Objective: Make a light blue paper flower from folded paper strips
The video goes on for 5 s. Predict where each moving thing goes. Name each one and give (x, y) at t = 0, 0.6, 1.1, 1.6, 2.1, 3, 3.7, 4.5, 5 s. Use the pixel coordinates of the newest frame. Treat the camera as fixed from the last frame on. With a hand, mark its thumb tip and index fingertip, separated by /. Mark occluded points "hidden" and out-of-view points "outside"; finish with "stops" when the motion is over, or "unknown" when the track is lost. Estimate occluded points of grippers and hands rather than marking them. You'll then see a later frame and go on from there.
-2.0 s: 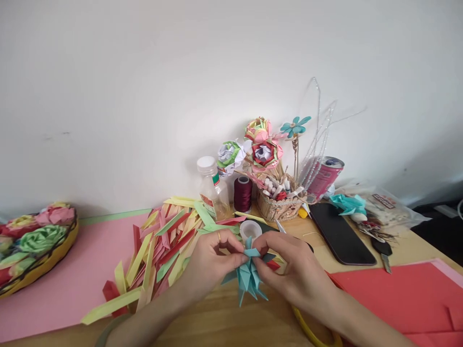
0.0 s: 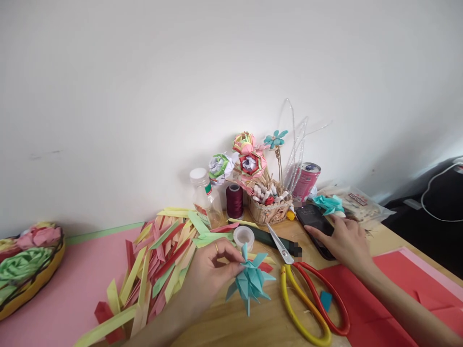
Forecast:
light blue folded paper flower: (250, 277) (236, 266) (235, 247) (231, 244) (227, 246) (226, 242) (225, 241) (229, 245) (227, 239)
left hand: (246, 263)/(242, 263) (236, 249)/(234, 249) (228, 246)/(233, 246) (220, 241)/(225, 230) (226, 231)/(228, 235) (217, 230)/(222, 232) (216, 249)/(226, 245) (222, 250)/(229, 248) (222, 250)/(230, 254)
right hand: (310, 224)/(328, 216) (246, 257)/(234, 253) (240, 247)/(234, 253) (244, 252)/(232, 248) (246, 256)/(234, 251) (253, 261)/(236, 258) (232, 250)/(227, 242) (234, 247)/(228, 242) (234, 241)/(238, 246)

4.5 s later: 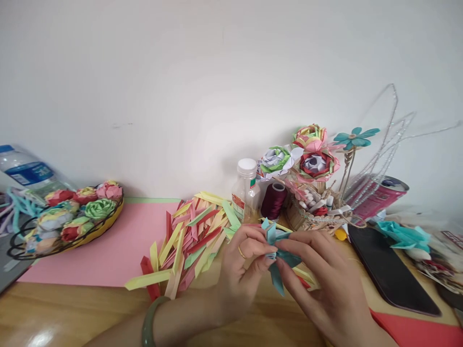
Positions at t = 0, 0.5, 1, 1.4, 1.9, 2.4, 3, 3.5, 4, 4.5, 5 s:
light blue folded paper flower: (277, 252) (275, 244) (275, 245) (276, 244) (273, 236) (265, 250) (276, 241) (275, 247) (271, 244) (274, 250) (278, 253)
left hand: (268, 255)/(278, 255) (267, 254)/(279, 262) (264, 252)/(272, 256) (262, 252)/(270, 258) (261, 233)/(256, 232) (258, 238)/(250, 234) (280, 263)/(273, 218) (284, 274)/(279, 234) (283, 268)/(276, 235) (268, 253)/(282, 249) (275, 266)/(280, 252)
right hand: (283, 256)/(277, 248) (285, 249)/(286, 255) (286, 241)/(287, 248) (291, 240)/(292, 248) (313, 225)/(304, 220) (300, 253)/(293, 238) (293, 240)/(287, 237) (293, 250)/(288, 248) (286, 254)/(280, 238) (295, 267)/(289, 250) (294, 261)/(284, 263)

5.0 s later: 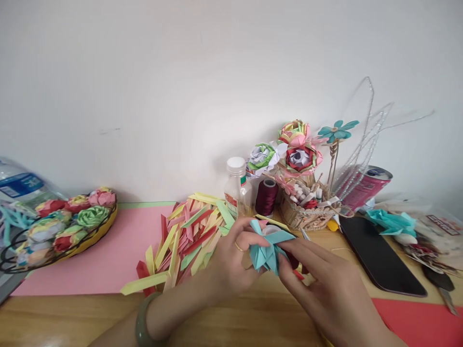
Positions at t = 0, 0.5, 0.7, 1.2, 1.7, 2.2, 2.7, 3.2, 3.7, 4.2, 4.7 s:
light blue folded paper flower: (268, 247) (264, 246) (269, 253) (269, 253) (268, 253) (269, 250) (261, 248) (260, 243) (264, 237) (266, 237) (267, 233)
left hand: (266, 259)/(269, 246) (274, 264)/(261, 242) (274, 273)/(268, 254) (268, 273)/(269, 258) (273, 287)/(264, 255) (266, 259)/(261, 256) (263, 251)/(250, 251) (264, 247)/(255, 245) (254, 227)/(264, 223) (278, 257)/(269, 222) (269, 260)/(261, 227)
right hand: (282, 253)/(274, 256) (285, 256)/(268, 247) (284, 254)/(279, 261) (285, 260)/(278, 258) (286, 263)/(275, 258) (287, 275)/(274, 261) (283, 269)/(268, 258) (279, 284)/(259, 275) (284, 241)/(271, 229) (283, 244)/(280, 224) (293, 250)/(289, 254)

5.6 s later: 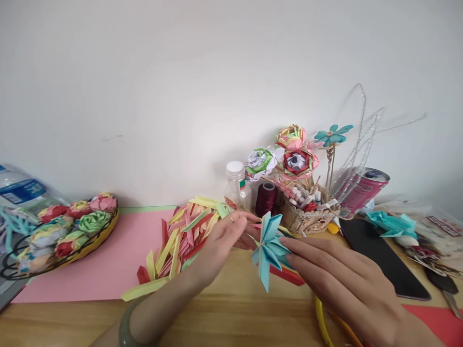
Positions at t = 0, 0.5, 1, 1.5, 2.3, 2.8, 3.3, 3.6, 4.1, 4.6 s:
light blue folded paper flower: (270, 247) (268, 246) (268, 249) (269, 255) (273, 269) (272, 269) (274, 261) (273, 254) (277, 259) (277, 255)
left hand: (244, 216)/(258, 224) (273, 252)/(256, 232) (273, 261)/(258, 241) (271, 267)/(262, 250) (276, 273)/(265, 254) (274, 277)/(271, 255) (275, 259)/(259, 243) (274, 260)/(259, 246) (273, 269)/(262, 255) (279, 268)/(260, 250)
right hand: (314, 277)/(280, 262) (301, 261)/(286, 264) (286, 263)/(271, 256) (293, 272)/(274, 259) (304, 284)/(273, 262) (315, 302)/(276, 283) (314, 287)/(292, 290) (296, 263)/(283, 254) (307, 272)/(293, 274) (291, 254)/(286, 252)

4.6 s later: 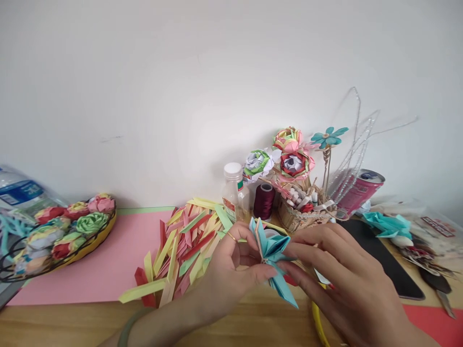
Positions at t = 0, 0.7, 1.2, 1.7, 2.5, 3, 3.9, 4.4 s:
light blue folded paper flower: (273, 255) (271, 259) (268, 260) (266, 254) (268, 256) (260, 255) (266, 249) (265, 250)
left hand: (275, 269)/(257, 251) (275, 260)/(254, 245) (270, 259)/(252, 247) (261, 248)/(255, 235) (271, 265)/(255, 241) (257, 253)/(262, 231) (261, 252)/(253, 247) (265, 256)/(241, 252)
right hand: (287, 255)/(282, 253) (292, 247)/(286, 259) (283, 255)/(278, 258) (279, 278)/(279, 248) (298, 273)/(285, 252) (275, 271)/(267, 236) (291, 258)/(281, 254) (286, 266)/(277, 246)

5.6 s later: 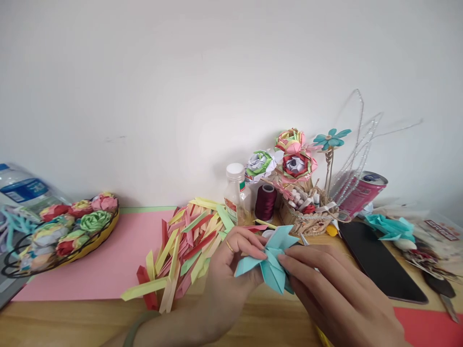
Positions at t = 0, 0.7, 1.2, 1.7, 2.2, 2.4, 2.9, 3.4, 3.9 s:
light blue folded paper flower: (273, 258) (269, 255) (272, 260) (279, 273) (270, 257) (275, 251) (273, 248) (273, 252) (277, 265)
left hand: (273, 267)/(264, 263) (264, 240)/(256, 235) (275, 256)/(283, 244) (286, 294)/(295, 259) (281, 274)/(281, 239) (270, 259)/(280, 233) (271, 255)/(271, 233) (276, 258)/(274, 240) (274, 269)/(279, 257)
right hand: (297, 274)/(277, 263) (286, 273)/(272, 241) (276, 273)/(267, 244) (275, 290)/(296, 282) (273, 276)/(273, 244) (275, 261)/(275, 242) (278, 255)/(279, 239) (282, 254)/(280, 240) (273, 276)/(270, 236)

